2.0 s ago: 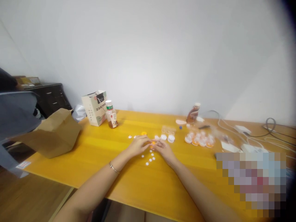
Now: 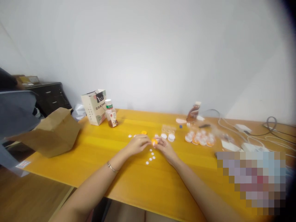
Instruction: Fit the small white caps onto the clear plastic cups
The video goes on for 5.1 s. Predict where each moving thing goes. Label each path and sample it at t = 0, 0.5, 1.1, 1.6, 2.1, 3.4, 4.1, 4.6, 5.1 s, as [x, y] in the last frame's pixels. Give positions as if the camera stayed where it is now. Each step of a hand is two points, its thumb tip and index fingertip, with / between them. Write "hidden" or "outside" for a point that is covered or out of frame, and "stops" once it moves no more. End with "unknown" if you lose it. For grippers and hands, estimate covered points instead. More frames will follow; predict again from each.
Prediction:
orange round plastic base: [154, 142] [156, 143] [155, 147] [155, 148] [155, 148] [154, 149] [157, 147] stops
large white round cap: [164, 136] [164, 136] [164, 136] [164, 136] [164, 136] [164, 136] [164, 136] [157, 137] [151, 138]
left hand: [149, 144]/[152, 145] [152, 150]/[152, 151] [151, 146]/[151, 146] [153, 147]/[154, 147] [153, 149]/[154, 150] [152, 153]/[155, 151] [155, 147]/[156, 138] [167, 138]/[167, 134] [150, 138]/[153, 134]
right hand: [154, 145]/[155, 139] [156, 145]/[157, 140] [155, 149]/[155, 145] [155, 149]/[156, 145] [155, 150]/[158, 146] [156, 150]/[156, 149] [157, 149]/[158, 143] stops

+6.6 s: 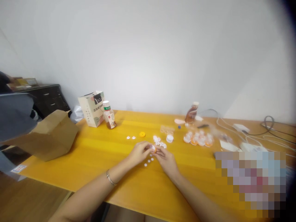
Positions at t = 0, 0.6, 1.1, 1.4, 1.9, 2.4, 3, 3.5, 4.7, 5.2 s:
large white round cap: [153, 148] [151, 148] [144, 143] [146, 145] [148, 145] [152, 146] [152, 149] [145, 145] hidden hidden
left hand: [153, 150]/[155, 147] [154, 152]/[155, 148] [145, 145]/[147, 142] [148, 148]/[149, 146] [150, 149]/[151, 144] [154, 151]/[157, 142] [152, 153]/[156, 145] [147, 147]/[148, 146] [155, 143]/[156, 145] [152, 145]/[155, 144]
right hand: [154, 154]/[152, 147] [153, 153]/[155, 147] [168, 143]/[168, 142] [162, 148]/[161, 145] [161, 147]/[160, 145] [158, 147]/[153, 145] [157, 149]/[153, 148] [161, 147]/[163, 144] [160, 149]/[159, 150] [164, 148]/[162, 147]

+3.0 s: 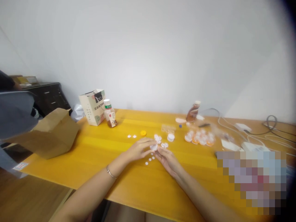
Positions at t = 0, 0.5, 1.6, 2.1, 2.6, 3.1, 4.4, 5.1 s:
large white round cap: [154, 147] [146, 143] hidden hidden hidden hidden hidden hidden
bunch of small white plastic gears: [164, 145] [164, 145] [159, 144] [159, 142] [158, 141] [159, 145] [158, 145] [157, 147]
left hand: [154, 152]/[158, 144] [148, 146]/[149, 145] [156, 142]/[157, 144] [153, 144]/[156, 143] [155, 141]/[154, 139] [158, 145]/[157, 144] stops
right hand: [158, 148]/[154, 146] [162, 146]/[164, 143] [161, 148]/[161, 149] [165, 147]/[163, 146] [164, 146]/[163, 145] [161, 145]/[161, 145] [159, 148]/[159, 147] [158, 149]/[159, 149]

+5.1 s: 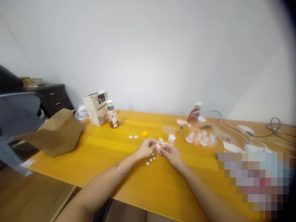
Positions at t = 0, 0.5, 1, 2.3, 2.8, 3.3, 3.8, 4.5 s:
bunch of small white plastic gears: [158, 147] [162, 142] [163, 141] [160, 144] stops
left hand: [158, 145]/[158, 145] [158, 142]/[160, 139] [157, 147]/[157, 149] [158, 143]/[161, 142] stops
right hand: [159, 149]/[160, 150] [166, 144]/[167, 143] [166, 144]/[167, 142] [161, 146]/[160, 142] [162, 146]/[160, 142] [161, 146]/[160, 142] [160, 147]/[159, 143] [159, 149]/[159, 143]

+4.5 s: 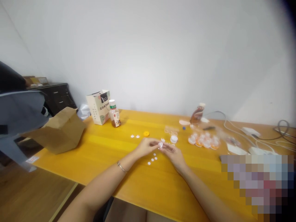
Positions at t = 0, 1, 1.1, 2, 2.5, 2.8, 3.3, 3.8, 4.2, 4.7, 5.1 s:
large white round cap: hidden hidden hidden [151, 146] [152, 146] [153, 146] [154, 147] [155, 147] [157, 146] [162, 147] [163, 145]
bunch of small white plastic gears: [160, 145] [161, 144] [160, 145] [163, 142] [163, 142] [163, 142] [163, 142] [172, 145] stops
left hand: [161, 146]/[162, 143] [162, 146]/[161, 143] [161, 146]/[160, 144] [151, 142]/[151, 142] [152, 143]/[152, 143] [152, 144]/[152, 145] [152, 145]/[154, 145] [154, 144]/[154, 144] [157, 143]/[157, 142] [166, 131]/[168, 126] [164, 132]/[166, 130]
right hand: [161, 149]/[160, 143] [161, 147]/[162, 143] [162, 147]/[164, 141] [166, 144]/[165, 143] [165, 144]/[165, 144] [165, 144]/[164, 144] [164, 146]/[162, 145] [156, 151]/[156, 146] [157, 149]/[157, 143] [160, 149]/[162, 144] [161, 148]/[160, 144]

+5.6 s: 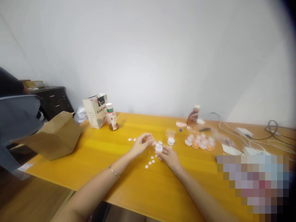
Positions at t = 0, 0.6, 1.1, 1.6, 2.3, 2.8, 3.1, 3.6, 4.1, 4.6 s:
clear plastic cup: [152, 141] [155, 148] [155, 149] [154, 149] [155, 151] [155, 149] stops
left hand: [152, 140]/[152, 136] [156, 150]/[156, 143] [156, 150]/[153, 146] [154, 149]/[154, 145] [155, 149]/[151, 148] [156, 150]/[156, 146] [158, 152]/[154, 148] [156, 150]/[159, 143] [156, 148]/[157, 143] [155, 147]/[154, 142]
right hand: [156, 151]/[157, 147] [155, 154]/[155, 149] [155, 154]/[153, 148] [154, 154]/[153, 149] [155, 155]/[153, 150] [155, 153]/[153, 149] [155, 155]/[154, 152] [155, 155]/[155, 157] stops

